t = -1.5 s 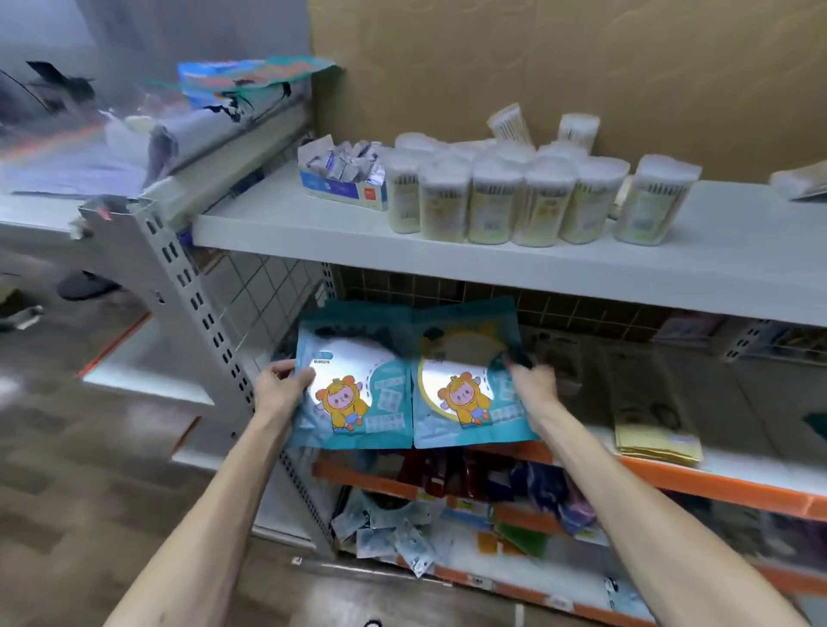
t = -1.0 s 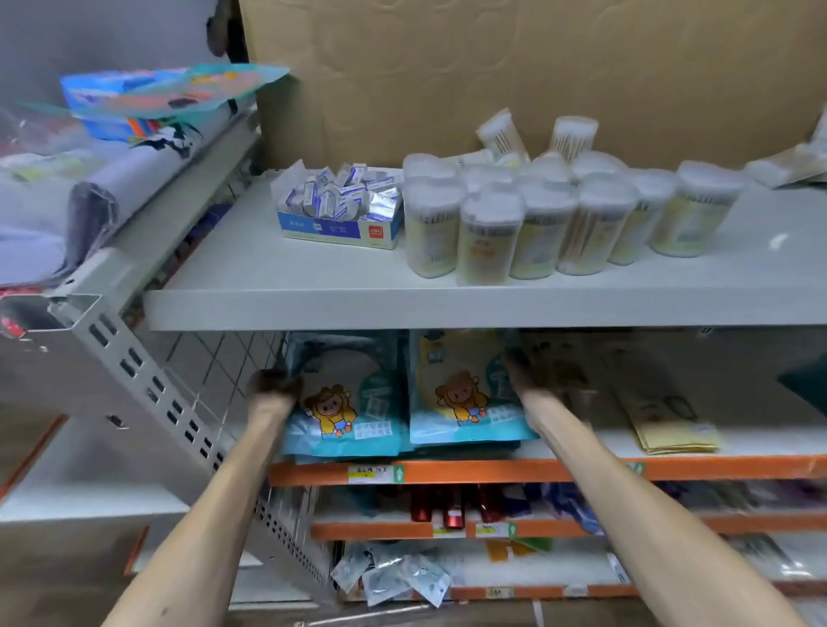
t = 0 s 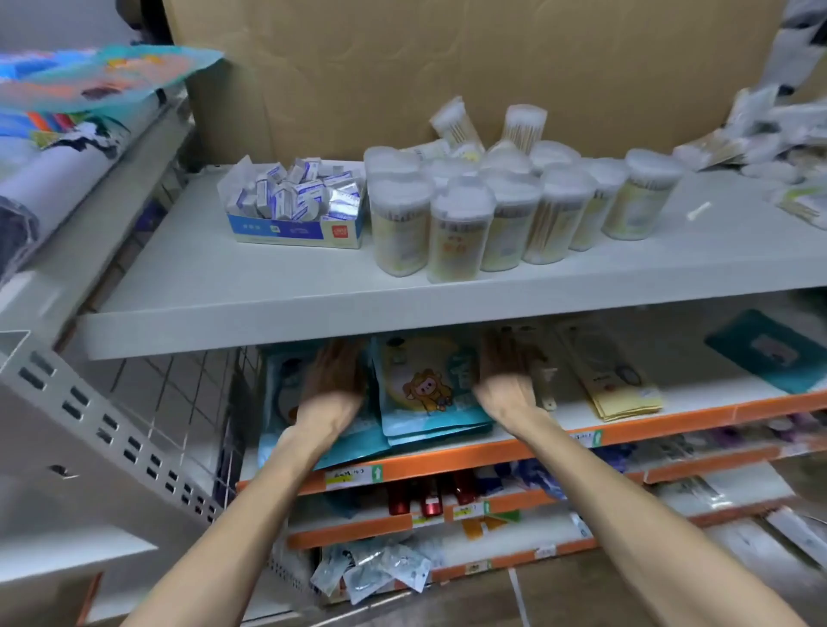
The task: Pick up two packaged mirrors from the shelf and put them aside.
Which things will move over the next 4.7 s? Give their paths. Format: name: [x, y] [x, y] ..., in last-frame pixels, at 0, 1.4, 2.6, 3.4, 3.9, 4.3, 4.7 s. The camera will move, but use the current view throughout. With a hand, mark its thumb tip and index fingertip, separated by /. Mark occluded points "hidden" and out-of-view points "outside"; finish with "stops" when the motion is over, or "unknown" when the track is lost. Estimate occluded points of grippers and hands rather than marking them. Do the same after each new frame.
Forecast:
left hand: [355, 370]/[358, 340] outside outside outside outside/[809, 340] outside/[813, 336] outside/[820, 339]
right hand: [480, 370]/[485, 340] outside outside outside outside outside outside

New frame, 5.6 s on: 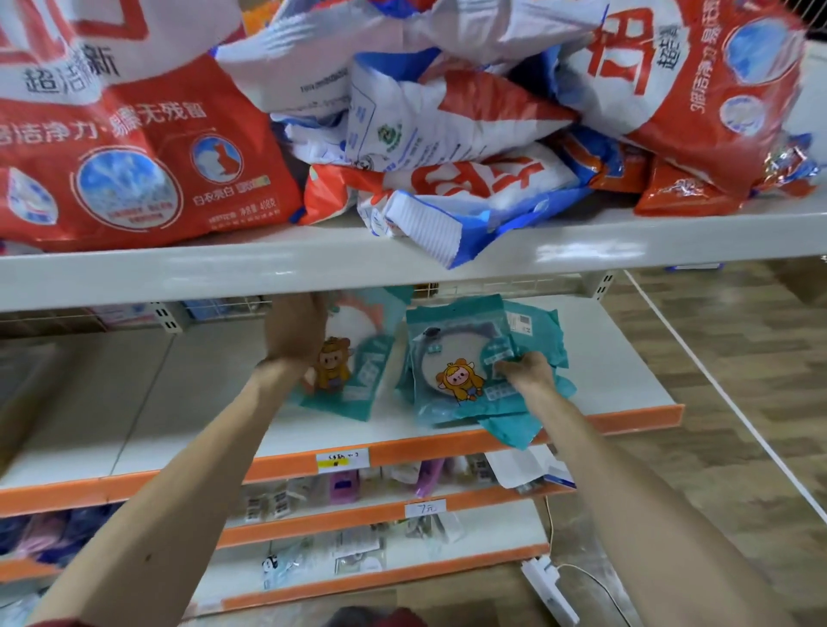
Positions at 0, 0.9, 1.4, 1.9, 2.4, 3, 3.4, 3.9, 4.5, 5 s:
teal packaged mirror with orange spiked rim: [349, 349] [342, 374] [240, 494] outside outside outside outside outside outside outside
teal packaged mirror with dark grey rim: [463, 361] [462, 361] [423, 453] [104, 579] outside outside outside outside outside outside
left hand: [324, 281]/[316, 281] [306, 343]/[297, 351] [174, 519]/[167, 519] outside outside outside outside outside outside outside
right hand: [498, 372]/[501, 373] [503, 350]/[503, 356] [475, 451]/[476, 459] [171, 557]/[169, 566] outside outside outside outside outside outside

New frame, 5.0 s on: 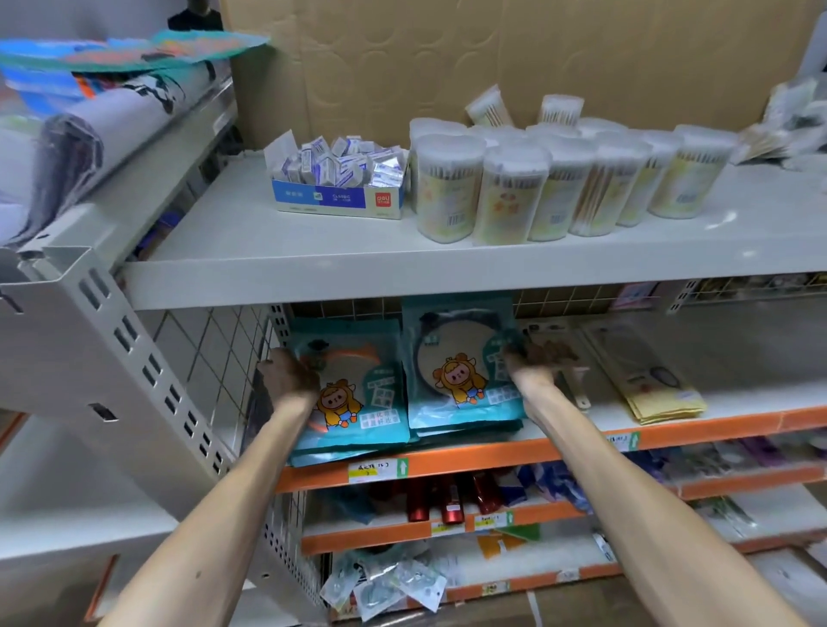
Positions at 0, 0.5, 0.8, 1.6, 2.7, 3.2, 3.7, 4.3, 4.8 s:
teal packaged mirror with dark grey rim: [460, 362] [455, 367] [443, 369] hidden hidden hidden hidden hidden hidden
left hand: [303, 380]/[294, 366] [321, 388]/[315, 351] [352, 389]/[345, 373] outside outside unknown
right hand: [506, 345]/[508, 350] [497, 347]/[500, 351] [484, 377]/[497, 377] outside outside unknown

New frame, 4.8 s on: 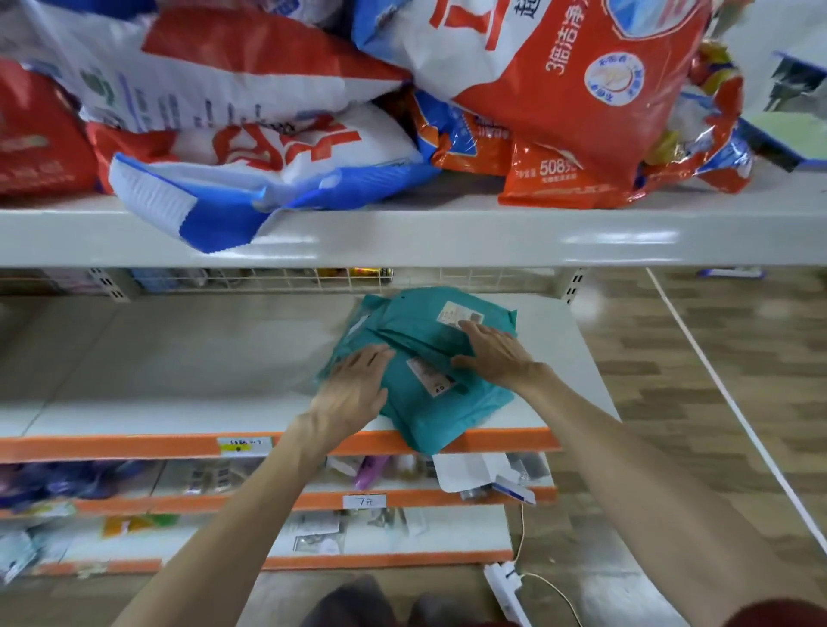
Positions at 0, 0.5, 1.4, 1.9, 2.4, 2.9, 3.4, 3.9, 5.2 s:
teal packaged mirror with yellow rim: [446, 322] [456, 317] [506, 364] [509, 357] [500, 350] [508, 359] [510, 360] [473, 336] outside
teal packaged mirror with orange spiked rim: [416, 341] [416, 341] [411, 328] [413, 332] [384, 346] [391, 378] [385, 370] [334, 352] outside
left hand: [379, 386]/[391, 347] [390, 391]/[392, 366] [431, 336]/[429, 339] [414, 315]/[411, 320] [420, 330]/[414, 311] [378, 363]/[371, 351] [357, 352]/[347, 363] [290, 341]/[286, 347] unknown
right hand: [450, 359]/[462, 327] [480, 332]/[485, 333] [556, 364]/[552, 383] [563, 354]/[558, 371] [551, 353]/[546, 372] [559, 358]/[553, 373] [550, 368]/[546, 370] [522, 327]/[517, 336] outside

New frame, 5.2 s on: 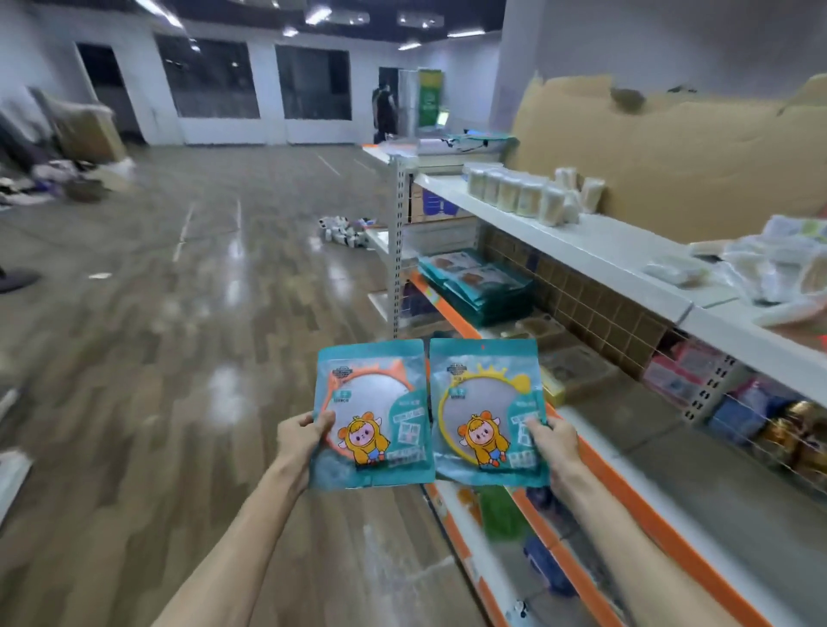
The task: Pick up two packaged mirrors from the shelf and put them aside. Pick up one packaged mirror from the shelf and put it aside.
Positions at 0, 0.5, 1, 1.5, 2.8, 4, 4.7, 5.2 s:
teal packaged mirror with yellow rim: [487, 412] [418, 326] [402, 294] [411, 273] [469, 263] [460, 249] hidden hidden
teal packaged mirror with orange spiked rim: [372, 414] [332, 335] [336, 292] [362, 260] [443, 250] [434, 230] hidden hidden
left hand: [336, 414]/[338, 420] [304, 333]/[305, 340] [313, 287]/[314, 293] [350, 258]/[350, 263] [441, 245]/[438, 249] [486, 289]/[512, 273] [578, 442]/[636, 460] outside
right hand: [527, 421]/[523, 426] [449, 341]/[443, 342] [427, 307]/[423, 308] [437, 295]/[432, 295] [495, 280]/[496, 288] [488, 315]/[517, 297] [566, 516]/[628, 525] outside

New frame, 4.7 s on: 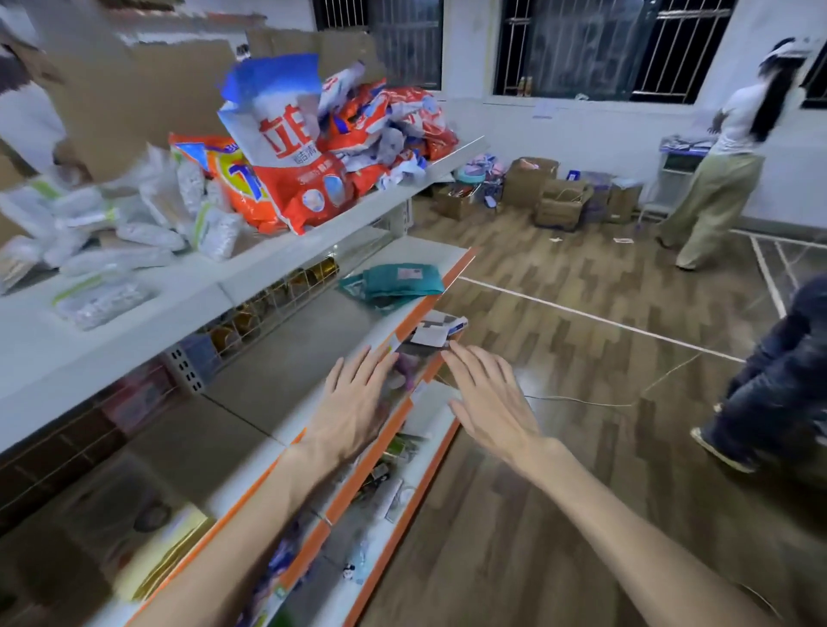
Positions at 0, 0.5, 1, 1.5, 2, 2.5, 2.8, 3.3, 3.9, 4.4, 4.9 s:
teal packaged mirror with orange rim: [401, 279] [401, 279] [401, 279] [401, 279] [401, 279] [401, 279] [401, 279] [406, 277] [419, 256] [418, 267] [417, 266]
teal packaged mirror with grey rim: hidden hidden hidden hidden hidden hidden hidden hidden [398, 278] [397, 272] [406, 261]
left hand: [389, 400]/[389, 358] [466, 298]/[473, 267] [448, 264]/[452, 240] [412, 260]/[403, 244] [377, 288]/[369, 276] [380, 300]/[368, 289] [388, 304]/[375, 294] [390, 292]/[389, 300] [398, 284]/[398, 291] [400, 275]/[394, 277] [389, 254]/[384, 248]
right hand: [454, 404]/[451, 357] [497, 298]/[483, 284] [482, 256]/[472, 244] [452, 242]/[440, 233] [423, 277]/[409, 265] [411, 290]/[399, 273] [410, 287]/[404, 275] [439, 287]/[429, 281] [435, 236]/[436, 242] [437, 250]/[439, 256] [433, 246]/[430, 251]

